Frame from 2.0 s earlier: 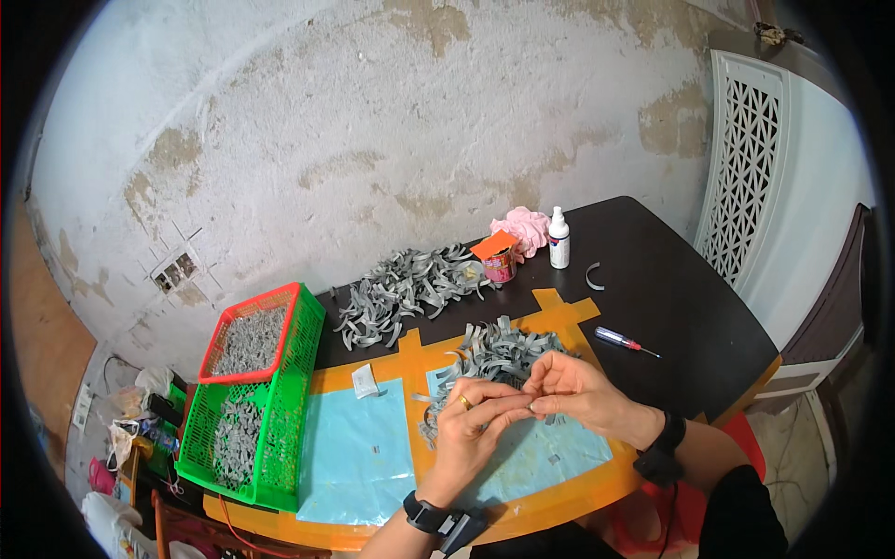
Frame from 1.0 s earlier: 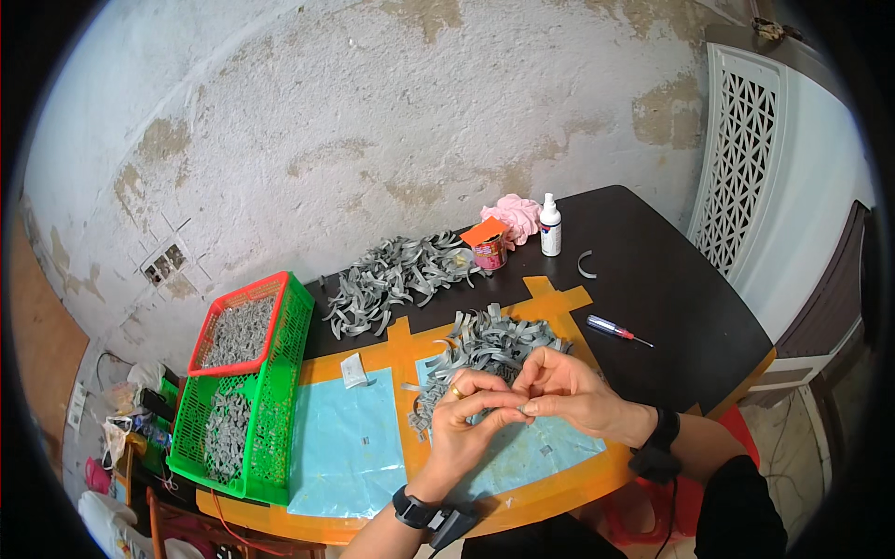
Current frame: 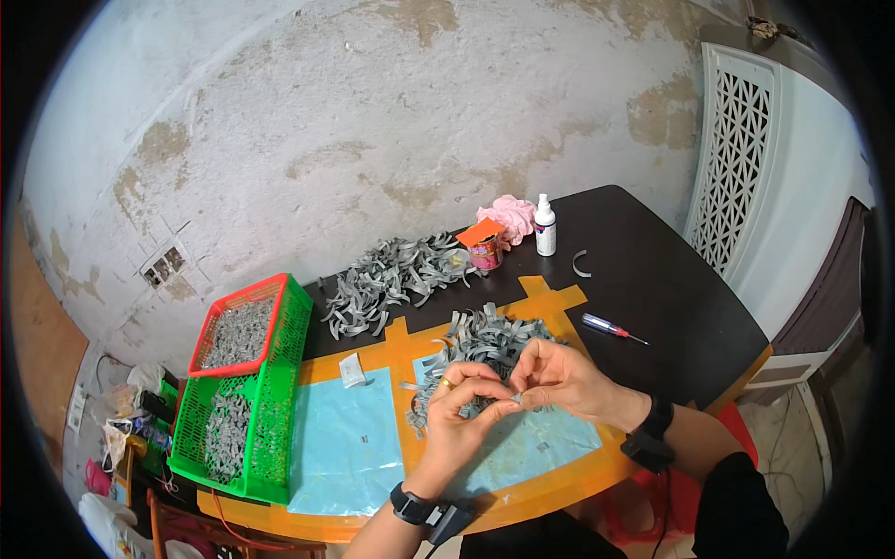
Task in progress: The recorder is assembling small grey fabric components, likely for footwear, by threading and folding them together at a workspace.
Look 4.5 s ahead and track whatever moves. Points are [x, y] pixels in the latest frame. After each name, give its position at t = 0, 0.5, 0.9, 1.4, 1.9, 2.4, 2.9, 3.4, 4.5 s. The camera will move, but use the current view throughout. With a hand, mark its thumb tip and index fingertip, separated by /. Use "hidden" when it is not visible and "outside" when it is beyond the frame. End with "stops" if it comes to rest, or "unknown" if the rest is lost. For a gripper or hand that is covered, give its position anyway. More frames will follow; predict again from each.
right hand: [525, 400]/[531, 377] [528, 405]/[529, 384] [526, 395]/[522, 394] [531, 382]/[524, 385] [525, 397]/[524, 397] [525, 393]/[529, 390] [533, 396]/[541, 389] [535, 402]/[545, 393] [523, 397]/[526, 398]

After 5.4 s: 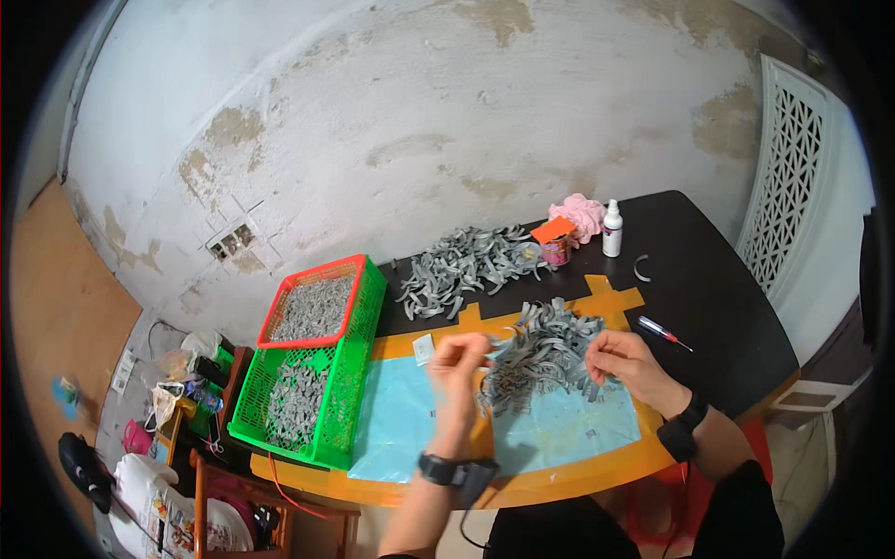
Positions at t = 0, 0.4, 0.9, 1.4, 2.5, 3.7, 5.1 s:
left hand: [474, 337]/[475, 339] [292, 366]/[292, 365] [510, 413]/[512, 399] [540, 375]/[541, 370] [558, 367]/[562, 367] [568, 376]/[571, 366] [581, 387]/[584, 375]
right hand: [597, 356]/[596, 358] [586, 369]/[585, 366] [576, 388]/[564, 387] [575, 371]/[571, 366] [585, 390]/[582, 370] [587, 380]/[588, 372] [590, 376]/[588, 374]

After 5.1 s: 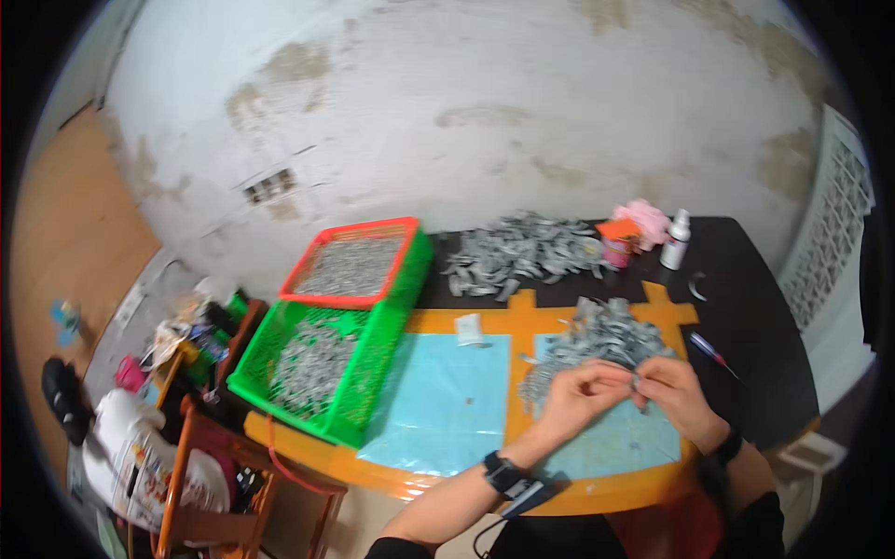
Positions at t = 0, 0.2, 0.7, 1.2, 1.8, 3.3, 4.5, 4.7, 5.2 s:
small grey fabric strip: [635, 382] [631, 381] [630, 391] [629, 393] stops
left hand: [636, 396]/[640, 384] [625, 395]/[627, 375] [624, 402]/[625, 379] [624, 402]/[626, 381] [625, 403]/[627, 382] [619, 401]/[620, 387] unknown

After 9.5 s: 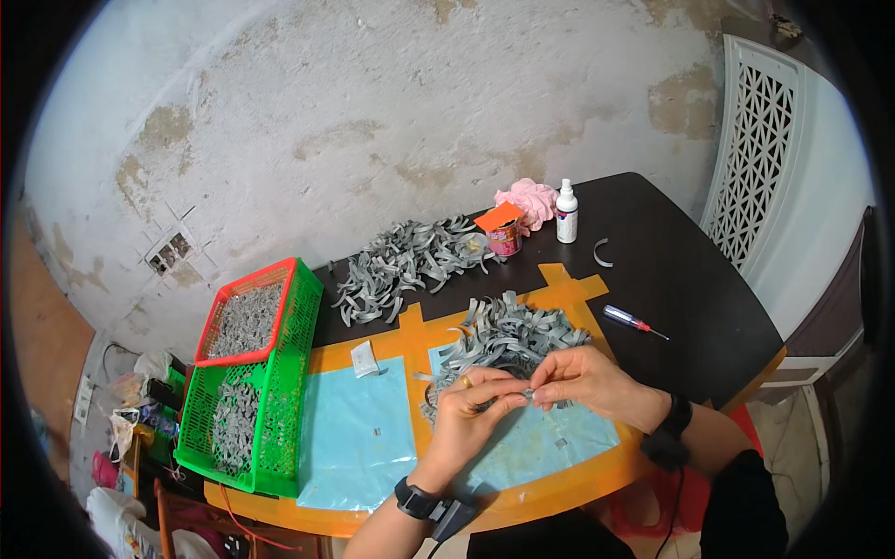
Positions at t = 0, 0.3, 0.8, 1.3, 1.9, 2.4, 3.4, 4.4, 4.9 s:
left hand: [525, 403]/[526, 386] [527, 400]/[531, 379] [534, 411]/[535, 392] [534, 408]/[533, 390] [532, 406]/[530, 388] [534, 418]/[532, 398] stops

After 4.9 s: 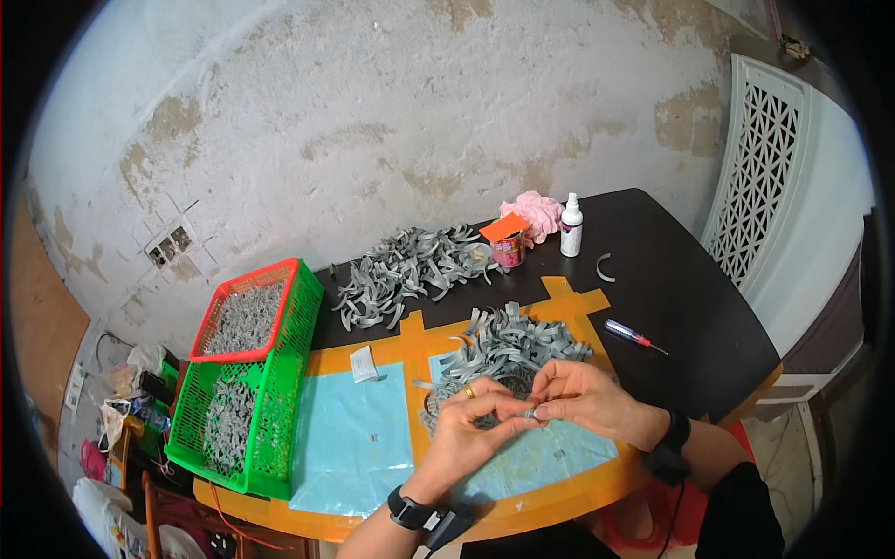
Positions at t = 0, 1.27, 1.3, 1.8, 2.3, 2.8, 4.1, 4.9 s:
left hand: [534, 424]/[531, 406] [528, 417]/[521, 411] [527, 415]/[520, 410] [526, 415]/[520, 409] [529, 411]/[525, 406] [286, 376]/[285, 377] [513, 390]/[515, 388] [520, 404]/[527, 390]
right hand: [545, 411]/[539, 393] [542, 408]/[548, 390] [541, 408]/[547, 389] [542, 410]/[537, 407] [542, 411]/[540, 404] [547, 375]/[546, 369] [544, 391]/[535, 386] [544, 399]/[538, 389]

